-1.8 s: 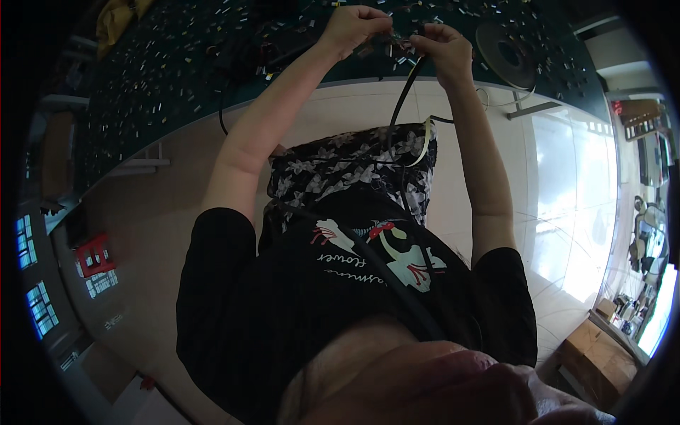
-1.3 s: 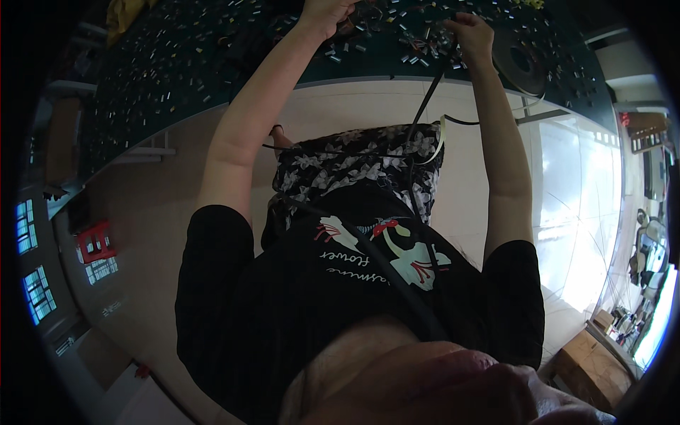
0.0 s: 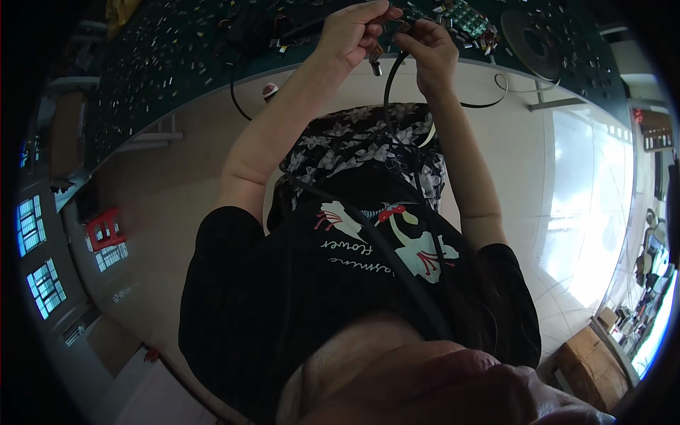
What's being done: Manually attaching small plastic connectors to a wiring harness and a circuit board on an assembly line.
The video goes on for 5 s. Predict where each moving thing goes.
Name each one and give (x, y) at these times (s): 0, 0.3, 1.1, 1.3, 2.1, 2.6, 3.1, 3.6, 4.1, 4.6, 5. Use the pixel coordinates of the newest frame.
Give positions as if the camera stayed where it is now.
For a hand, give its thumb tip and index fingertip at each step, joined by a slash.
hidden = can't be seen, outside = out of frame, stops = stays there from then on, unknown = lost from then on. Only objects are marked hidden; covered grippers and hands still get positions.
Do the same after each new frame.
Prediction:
small wiring harness with circuit board: (382, 42) (383, 53) (385, 69) (377, 89) (381, 78) (384, 80) (388, 83) (387, 84) (386, 85) (381, 84) (378, 84)
black foam tape strip with yellow backing: (390, 81) (385, 89) (400, 103) (398, 104) (403, 103) (392, 97) (400, 98) (400, 99) (398, 100) (392, 97) (390, 100)
left hand: outside/(393, 11) (379, 16)/(388, 27) (378, 48)/(384, 42) (394, 66)/(396, 60) (384, 68)/(386, 67) (386, 72)/(389, 69) (387, 77)/(390, 75) (386, 78)/(390, 75) (387, 78)/(391, 79) (380, 70)/(387, 75) (373, 69)/(381, 71)
right hand: (402, 37)/(414, 24) (399, 49)/(410, 38) (404, 66)/(413, 53) (400, 71)/(405, 58) (401, 74)/(400, 68) (394, 78)/(396, 67) (397, 76)/(414, 39) (396, 74)/(412, 42) (398, 76)/(410, 44) (394, 75)/(404, 47) (391, 80)/(394, 69)

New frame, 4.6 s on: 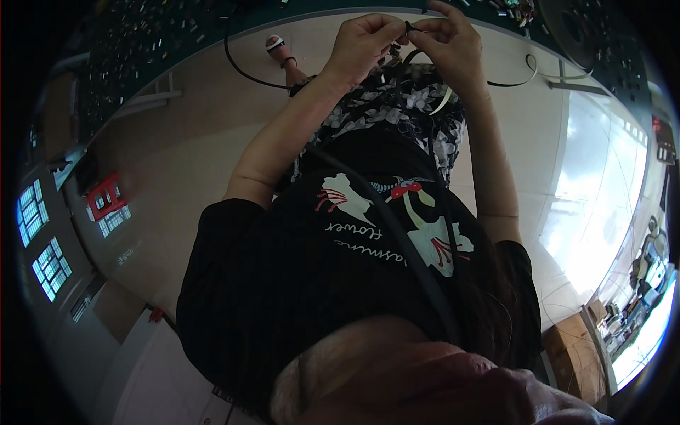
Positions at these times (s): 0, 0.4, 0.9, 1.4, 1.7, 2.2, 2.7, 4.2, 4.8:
small wiring harness with circuit board: (402, 40) (398, 40) (401, 43) (399, 45) (402, 57) (401, 54) (404, 45) (403, 60) (401, 62)
black foam tape strip with yellow backing: (413, 56) (411, 59) (414, 65) (429, 87) (432, 91) (431, 89) (432, 89) (435, 96) (435, 99)
left hand: (402, 25)/(409, 31) (394, 24)/(403, 27) (399, 29)/(407, 34) (392, 29)/(404, 37) (396, 41)/(402, 52) (398, 38)/(405, 49) (404, 47)/(407, 38) (405, 50)/(406, 47) (399, 52)/(402, 48)
right hand: (418, 33)/(431, 3) (413, 38)/(418, 26) (417, 39)/(421, 35) (417, 40)/(416, 29) (418, 51)/(414, 29) (416, 49)/(412, 37) (414, 40)/(412, 28) (415, 52)/(415, 48) (416, 55)/(414, 51)

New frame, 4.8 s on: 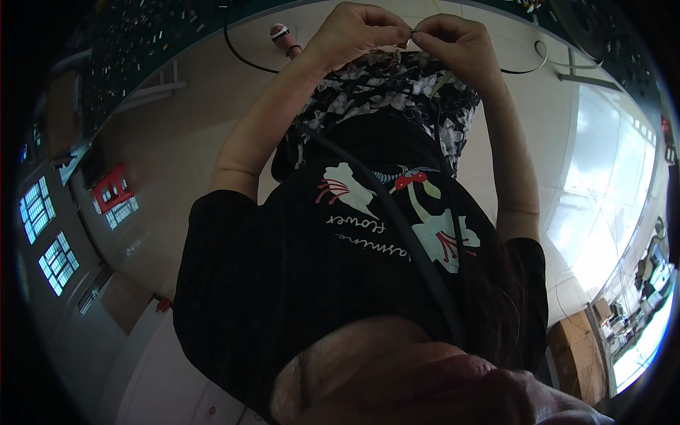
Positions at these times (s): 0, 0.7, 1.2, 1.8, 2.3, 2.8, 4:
left hand: (402, 34)/(405, 31) (402, 32)/(410, 35) (418, 21)/(413, 22) (415, 25)/(417, 29) (410, 21)/(417, 21) (414, 25)/(415, 18) (407, 30)/(413, 24)
right hand: (419, 38)/(418, 34) (423, 40)/(423, 37) (423, 28)/(425, 22) (425, 36)/(426, 31) (439, 26)/(446, 13) (425, 26)/(435, 12) (433, 37)/(439, 28)

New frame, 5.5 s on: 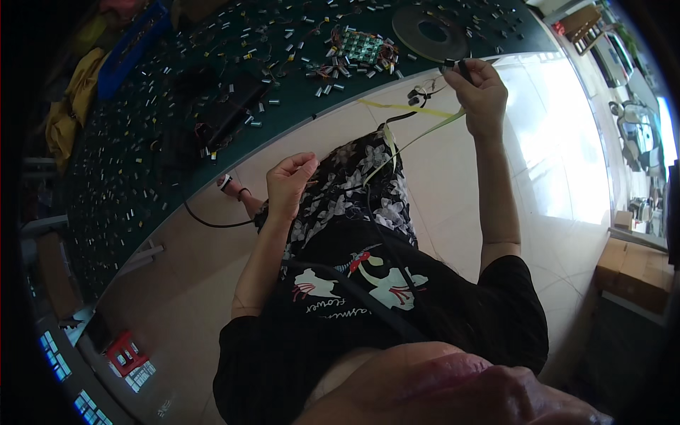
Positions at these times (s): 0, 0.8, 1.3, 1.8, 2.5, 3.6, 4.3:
small wiring harness with circuit board: (423, 92) (412, 15) (425, 23) (362, 149) (293, 157) (312, 166) (313, 162)
black foam tape strip with yellow backing: (433, 123) (401, 95) (410, 93) (364, 172) (344, 179) (325, 148) (337, 171)
left hand: (314, 164)/(314, 157) (313, 182)/(313, 176) (312, 181)/(313, 176) (297, 156)/(301, 136) (271, 148)/(275, 127) (309, 170)/(309, 157) (311, 167)/(315, 157)
right hand: (448, 75)/(458, 64) (415, 13)/(420, 6) (441, 18)/(445, 17) (369, 125)/(365, 119) (321, 154)/(319, 140) (315, 160)/(313, 139) (324, 141)/(317, 140)

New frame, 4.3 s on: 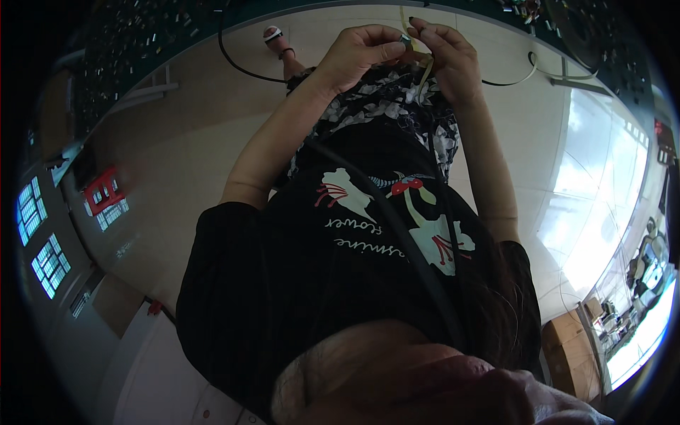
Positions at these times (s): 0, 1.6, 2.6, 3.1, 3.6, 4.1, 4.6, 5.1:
small wiring harness with circuit board: (405, 46) (403, 64) (400, 50) (390, 53) (387, 45) (380, 71) (375, 71) hidden
black foam tape strip with yellow backing: (426, 70) (422, 65) (420, 66) (419, 68) (396, 41) (404, 43) (372, 40) (392, 51)
left hand: (402, 50)/(410, 43) (391, 72)/(395, 72) (396, 46)/(400, 43) (392, 47)/(395, 44) (389, 43)/(390, 43) (377, 76)/(379, 74) (374, 80)/(373, 77) (373, 92)/(371, 86)
right hand: (431, 33)/(422, 28) (423, 44)/(426, 26) (419, 48)/(416, 46) (412, 49)/(413, 48) (397, 49)/(399, 44) (390, 78)/(390, 74) (384, 79)/(388, 82) (381, 90)/(385, 94)

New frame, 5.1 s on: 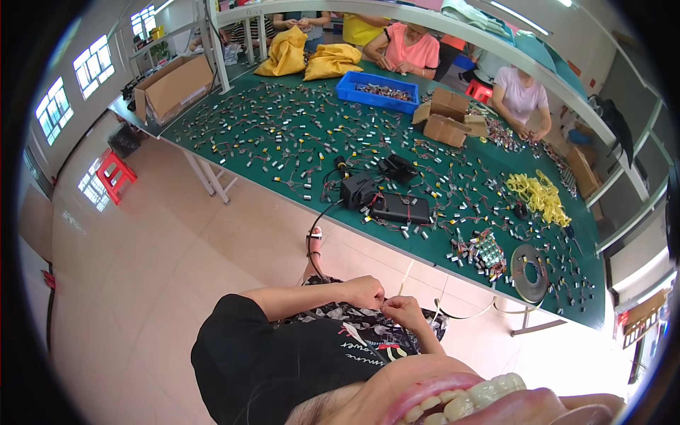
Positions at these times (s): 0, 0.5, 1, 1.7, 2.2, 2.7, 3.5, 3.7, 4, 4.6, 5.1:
small wiring harness with circuit board: hidden hidden hidden hidden hidden (312, 239) (324, 257) (327, 262) (340, 266) (350, 270) (378, 279)
black foam tape strip with yellow backing: (403, 287) (401, 284) (384, 280) (385, 297) (385, 305) (390, 298) (398, 304) (398, 302) (386, 303) (390, 302) (401, 292)
left hand: (380, 308)/(379, 304) (380, 307)/(378, 306) (382, 298)/(378, 298) (168, 338)/(138, 202) (231, 264)/(223, 150) (186, 144)/(175, 77) (204, 133)/(189, 64) (213, 135)/(197, 53) (236, 198)/(202, 71) (368, 269)/(372, 259) (383, 281)/(390, 274)
right hand: (385, 309)/(385, 313) (386, 308)/(385, 310) (385, 297)/(385, 300) (391, 301)/(390, 303) (398, 307)/(398, 308) (389, 316)/(390, 317) (408, 310)/(407, 310) (407, 310)/(406, 310) (397, 309)/(397, 309) (406, 298)/(405, 300) (412, 291)/(410, 292)

